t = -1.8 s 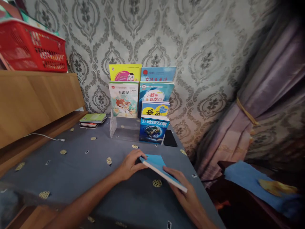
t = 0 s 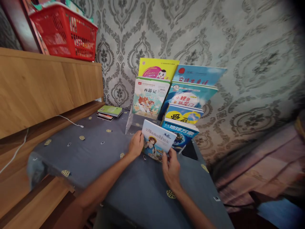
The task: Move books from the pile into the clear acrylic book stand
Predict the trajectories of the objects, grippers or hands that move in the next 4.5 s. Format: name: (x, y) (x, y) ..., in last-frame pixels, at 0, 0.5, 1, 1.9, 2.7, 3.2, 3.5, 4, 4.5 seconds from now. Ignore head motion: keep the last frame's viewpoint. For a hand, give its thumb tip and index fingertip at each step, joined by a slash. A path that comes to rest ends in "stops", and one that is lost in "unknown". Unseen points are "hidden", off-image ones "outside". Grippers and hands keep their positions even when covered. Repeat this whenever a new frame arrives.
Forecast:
light blue book with straw-hat girl on cover: (156, 141) (132, 126) (132, 125) (142, 111) stops
left hand: (142, 134)/(145, 136) (124, 123)/(126, 124) (130, 117)/(127, 112) (131, 109)/(133, 111) (134, 108)/(133, 107) (135, 109)/(134, 107) (133, 111)/(133, 108) (134, 112)/(134, 108) (133, 109)/(135, 107)
right hand: (164, 152)/(164, 146) (144, 139)/(139, 133) (145, 134)/(138, 126) (152, 118)/(154, 110) (149, 121)/(156, 112) stops

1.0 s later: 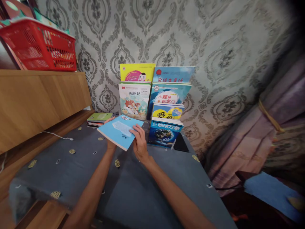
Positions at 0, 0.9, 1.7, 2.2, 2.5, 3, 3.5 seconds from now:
light blue book with straw-hat girl on cover: (122, 130) (130, 115) (132, 115) stops
left hand: (118, 123)/(115, 118) (118, 114)/(121, 115) (122, 113)/(121, 112) (123, 114)/(122, 111) (122, 115)/(121, 112) (122, 116)/(122, 113) (121, 114)/(122, 111)
right hand: (134, 136)/(127, 130) (140, 120)/(140, 112) (138, 123)/(144, 113) stops

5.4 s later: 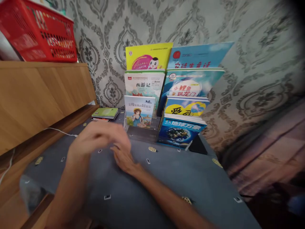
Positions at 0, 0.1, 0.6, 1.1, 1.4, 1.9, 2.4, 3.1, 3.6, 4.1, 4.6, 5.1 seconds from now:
green book with guitar player on cover: (105, 113) (105, 113) (105, 112) (105, 113) (103, 117) (100, 135) (103, 141) (123, 164) (180, 196) (179, 197) (183, 199) (178, 205)
left hand: (118, 124)/(126, 128) (116, 116)/(118, 114) (118, 114)/(112, 110) (114, 118)/(111, 115) (106, 128)/(107, 122) (108, 145)/(108, 144) (100, 133)/(100, 130) (115, 152)/(116, 144) (153, 181)/(156, 166) (163, 190)/(159, 172) (180, 197)/(173, 175) (159, 186)/(157, 169)
right hand: (115, 152)/(109, 149) (115, 154)/(110, 152) (116, 157)/(112, 154) (115, 156)/(111, 154) (115, 155)/(111, 154) (116, 149)/(112, 144) (121, 152)/(117, 146) (131, 180)/(127, 169) (153, 187)/(147, 170) (181, 185)/(180, 169) (187, 188)/(185, 170) (191, 204)/(189, 181)

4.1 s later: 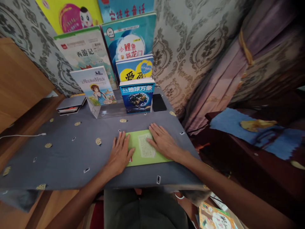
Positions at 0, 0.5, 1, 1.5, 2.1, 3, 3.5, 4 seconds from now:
green book with guitar player on cover: (145, 147) (147, 147) (143, 152) (145, 171) (129, 166) (136, 144) stops
left hand: (132, 147)/(129, 136) (144, 146)/(140, 134) (129, 146)/(128, 134) (132, 160)/(133, 145) (106, 172)/(125, 159) (121, 132)/(120, 125) (123, 135)/(125, 126) (124, 135)/(127, 127)
right hand: (146, 139)/(146, 127) (150, 138)/(150, 127) (152, 148)/(152, 133) (164, 190)/(154, 168) (149, 163)/(149, 157) (145, 148)/(150, 149) (130, 139)/(125, 137) (146, 126)/(141, 125)

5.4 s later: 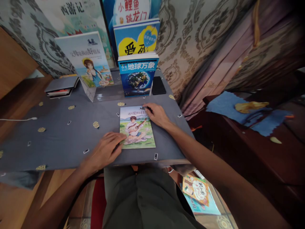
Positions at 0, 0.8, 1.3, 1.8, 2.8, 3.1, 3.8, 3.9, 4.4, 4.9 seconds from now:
green book with guitar player on cover: (136, 127) (123, 139) (119, 137) (116, 135) (115, 134) (114, 134) (115, 134) (115, 134) (120, 134) (129, 123)
left hand: (122, 144)/(128, 138) (125, 127)/(121, 118) (141, 134)/(136, 123) (134, 131)/(132, 121) (134, 128)/(131, 126) (134, 128)/(131, 128) (132, 126)/(131, 129) (132, 126)/(131, 129) (135, 135)/(132, 127) (137, 145)/(136, 131)
right hand: (146, 109)/(141, 107) (140, 110)/(135, 112) (140, 109)/(136, 114) (139, 111)/(139, 120) (135, 112)/(138, 124) (136, 111)/(135, 118) (136, 111)/(133, 117) (136, 111)/(133, 117) (137, 114)/(138, 111) (138, 100)/(140, 99)

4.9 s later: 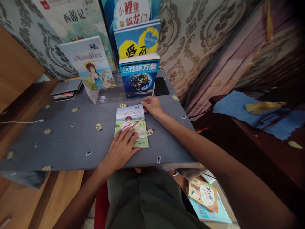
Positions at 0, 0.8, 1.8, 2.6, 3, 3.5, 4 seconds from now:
left hand: (139, 148)/(138, 134) (139, 146)/(138, 133) (141, 141)/(142, 137) (136, 141)/(140, 137) (129, 140)/(132, 128) (131, 140)/(130, 126) (125, 123)/(124, 114)
right hand: (140, 101)/(142, 101) (141, 139)/(142, 127) (144, 142)/(138, 132) (144, 140)/(141, 139) (127, 156)/(125, 132) (130, 133)/(130, 119) (131, 115)/(134, 105)

